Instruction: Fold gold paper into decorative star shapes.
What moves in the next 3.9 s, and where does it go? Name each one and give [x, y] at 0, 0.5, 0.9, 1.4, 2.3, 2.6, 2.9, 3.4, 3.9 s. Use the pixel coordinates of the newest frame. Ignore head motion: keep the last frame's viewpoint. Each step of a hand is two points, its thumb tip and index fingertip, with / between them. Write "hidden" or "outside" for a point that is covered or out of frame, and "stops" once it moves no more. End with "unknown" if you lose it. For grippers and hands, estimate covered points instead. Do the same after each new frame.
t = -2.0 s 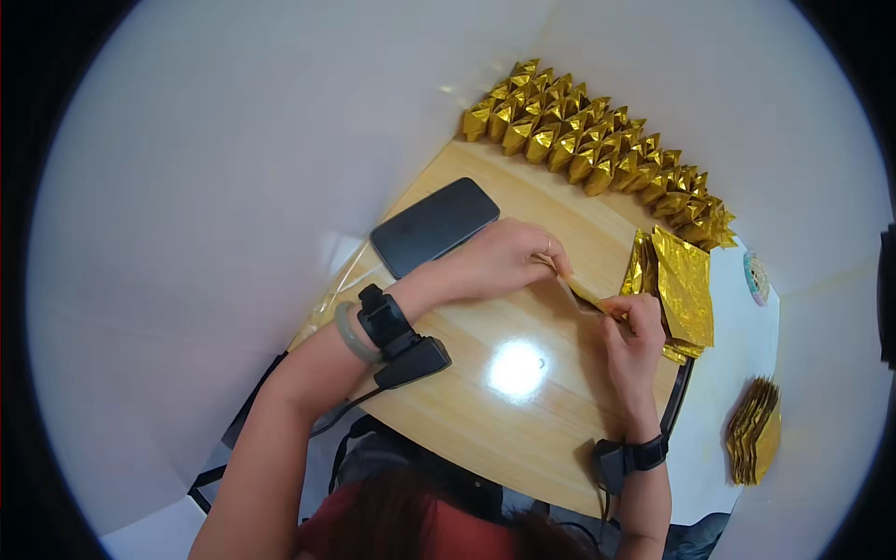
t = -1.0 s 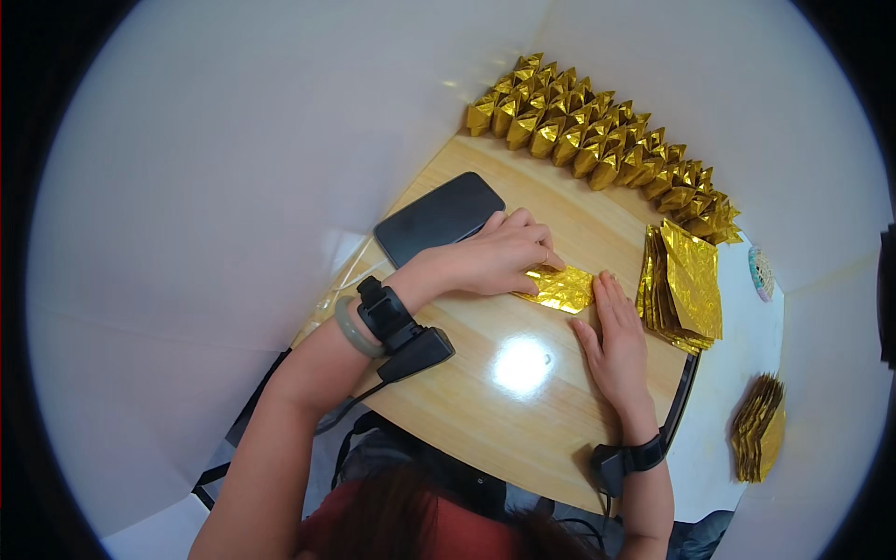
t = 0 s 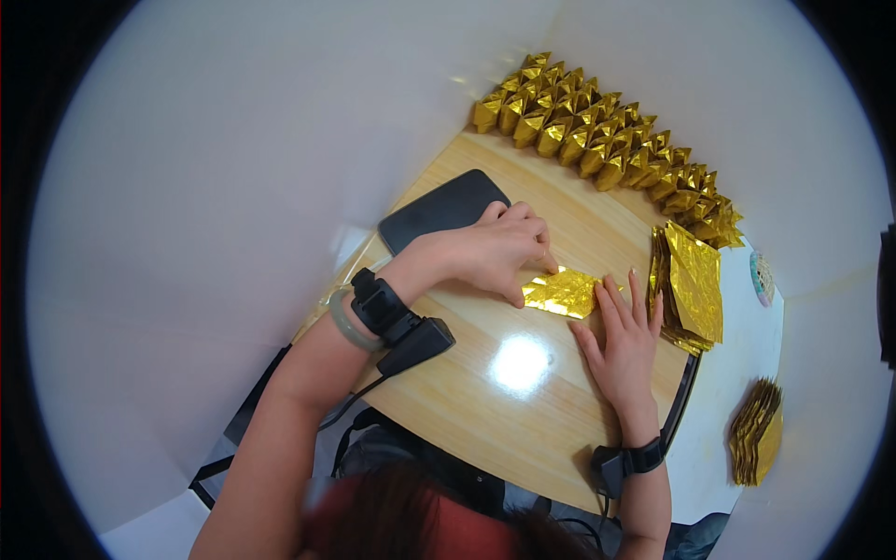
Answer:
folded gold foil paper: [564, 293] [575, 300] [575, 305] [578, 300] [575, 303] [581, 306] [588, 305] [573, 297] [570, 303]
left hand: [515, 306]/[550, 271] [538, 326]/[557, 288] [546, 329]/[560, 294] [544, 323]/[553, 294] [553, 295]/[568, 288] [552, 294]/[578, 299] [553, 295]/[587, 295] [550, 288]/[576, 276] [559, 300]/[569, 286]
right hand: [578, 325]/[603, 285] [582, 326]/[590, 301] [578, 330]/[589, 307] [585, 327]/[592, 309] [594, 305]/[600, 285] [594, 308]/[605, 293] [611, 307]/[622, 290] [598, 312]/[600, 300] [587, 320]/[599, 298]

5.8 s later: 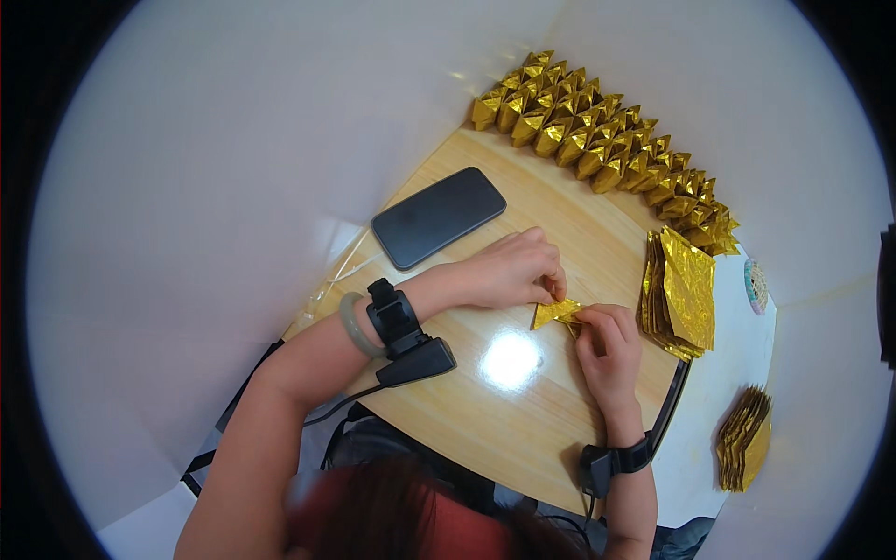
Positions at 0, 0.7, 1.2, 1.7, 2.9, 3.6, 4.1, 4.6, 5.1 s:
folded gold foil paper: [559, 312] [561, 310] [580, 312] [590, 303] [602, 304] [595, 338] [572, 326] stops
left hand: [546, 304]/[552, 299] [548, 303]/[556, 289] [568, 307]/[566, 298] [574, 296]/[578, 283] [581, 285]/[588, 280] [568, 332]/[584, 320] [553, 328]/[556, 317] [550, 321]/[550, 313] [550, 319]/[557, 309]
right hand: [584, 329]/[585, 314] [579, 321]/[593, 300] [596, 310]/[589, 303] [594, 316]/[597, 314] [620, 302]/[593, 291] [604, 308]/[582, 309] [590, 348]/[593, 323] [588, 346]/[590, 329] [587, 345]/[588, 330]

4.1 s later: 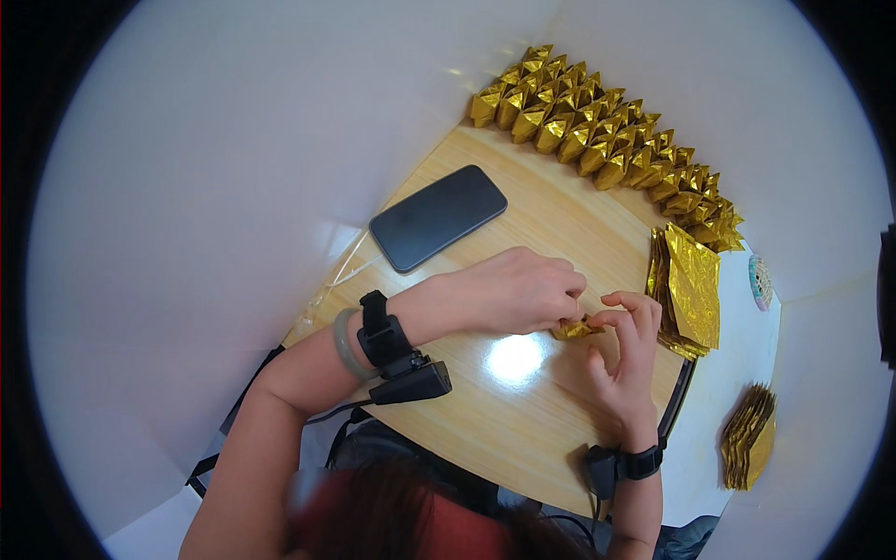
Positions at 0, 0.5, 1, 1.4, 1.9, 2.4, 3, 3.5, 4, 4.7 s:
folded gold foil paper: [575, 328] [571, 326] [572, 325] [633, 263] [624, 202] [617, 205] [621, 195] stops
gold foil paper sheet: [694, 286] [694, 286] [694, 286] [694, 286] [694, 286] [694, 286] [694, 286] [706, 287] [701, 289] [584, 348]
left hand: [557, 329]/[559, 318] [553, 322]/[553, 314] [553, 320]/[560, 310] [545, 300]/[564, 245] [550, 312]/[562, 254] [550, 312]/[563, 254] unknown
right hand: [595, 350]/[597, 324] [592, 347]/[594, 330] [591, 346]/[592, 331] [641, 278]/[644, 278] [630, 208]/[633, 213] [630, 205]/[634, 211] [630, 198]/[636, 205] [666, 222]/[674, 213] [661, 297]/[674, 289] [606, 293]/[614, 277]

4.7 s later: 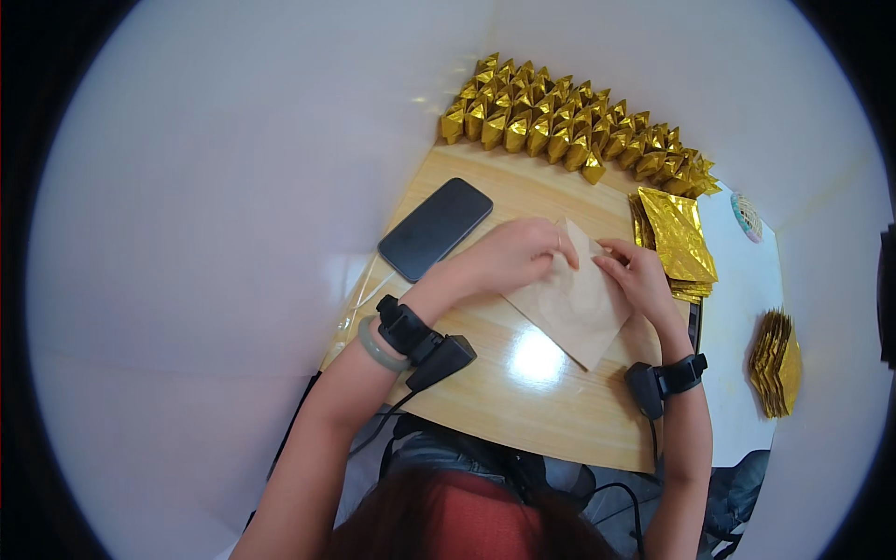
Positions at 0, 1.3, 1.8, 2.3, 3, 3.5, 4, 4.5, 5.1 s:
gold foil paper sheet: [577, 297] [583, 243] [581, 241] [570, 242] [565, 243] [565, 253] [567, 249] [576, 250] [572, 265]
left hand: [544, 256]/[564, 252] [545, 213]/[535, 208] [548, 290]/[570, 262] [546, 290]/[570, 267] [551, 288]/[559, 266] [550, 286]/[547, 274] [555, 291]/[564, 278] [542, 271]/[547, 256] [547, 270]/[552, 239]
right hand: [599, 262]/[603, 246] [614, 276]/[625, 242] [605, 278]/[622, 232] [587, 288]/[607, 245] [596, 293]/[594, 268] [600, 299]/[596, 281] [595, 281]/[606, 253] [579, 309]/[574, 280] [605, 290]/[610, 244]

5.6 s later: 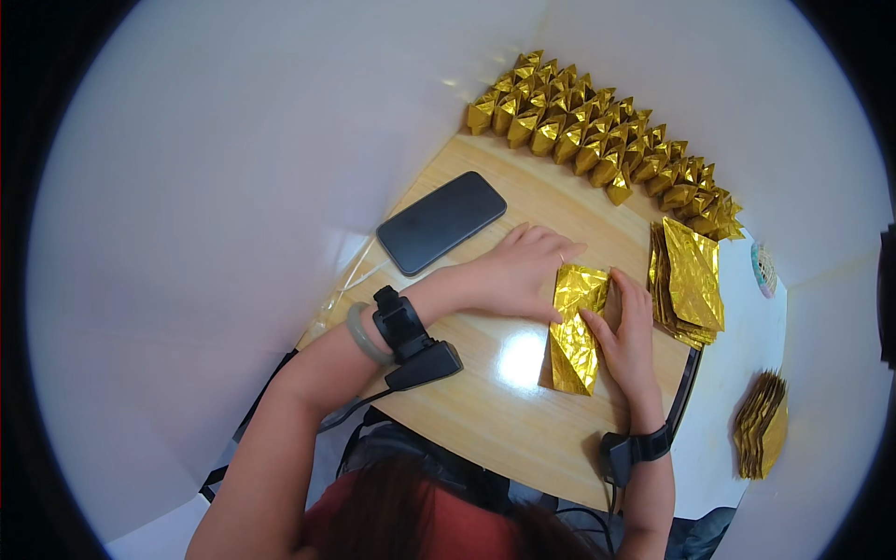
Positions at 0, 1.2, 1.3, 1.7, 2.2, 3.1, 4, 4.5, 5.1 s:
gold foil paper sheet: [577, 328] [566, 295] [561, 298] [563, 298] [577, 308] [576, 316] [569, 299] [569, 307] [571, 292]
left hand: [556, 313]/[581, 242] [540, 255]/[543, 264] [542, 255]/[545, 261] [550, 294]/[551, 282] [545, 303]/[557, 289] [542, 283]/[552, 286] [539, 296]/[555, 278] [548, 295]/[551, 278] [549, 303]/[567, 286]
right hand: [590, 314]/[616, 271] [593, 320]/[583, 296] [581, 327]/[572, 300] [569, 325]/[579, 283] [581, 334]/[604, 276] [616, 352]/[602, 321] [585, 322]/[608, 295] [592, 315]/[604, 306] [587, 324]/[593, 289]

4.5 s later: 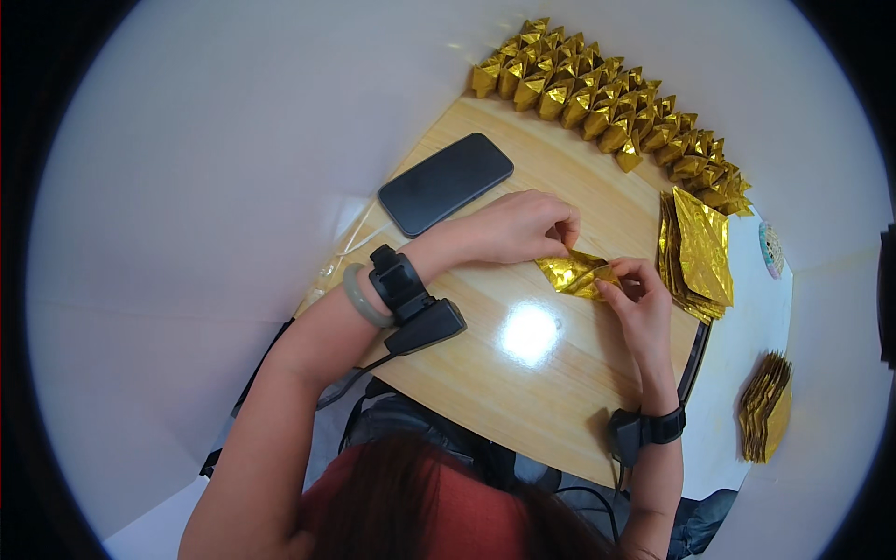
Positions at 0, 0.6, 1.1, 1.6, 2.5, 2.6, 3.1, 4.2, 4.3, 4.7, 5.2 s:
gold foil paper sheet: [577, 274] [579, 259] [587, 256] [595, 255] [591, 261] [591, 261] [593, 258] [604, 270] [606, 270] [586, 272] [592, 267]
left hand: [556, 261]/[559, 243] [557, 270]/[575, 252] [558, 260]/[580, 225] [559, 262]/[582, 223] [560, 285]/[577, 256] [560, 286]/[577, 257] [567, 272]/[565, 257] [567, 276]/[570, 269] [569, 278]/[569, 269] [571, 278]/[557, 260] [560, 248]/[566, 240]
right hand: [601, 284]/[613, 275] [595, 292]/[602, 257] [573, 306]/[625, 252] [614, 279]/[650, 252] [591, 289]/[604, 255] [592, 289]/[604, 256] [606, 283]/[610, 262] [557, 310]/[584, 249] [547, 324]/[583, 245] [569, 312]/[597, 245] [590, 299]/[616, 246]

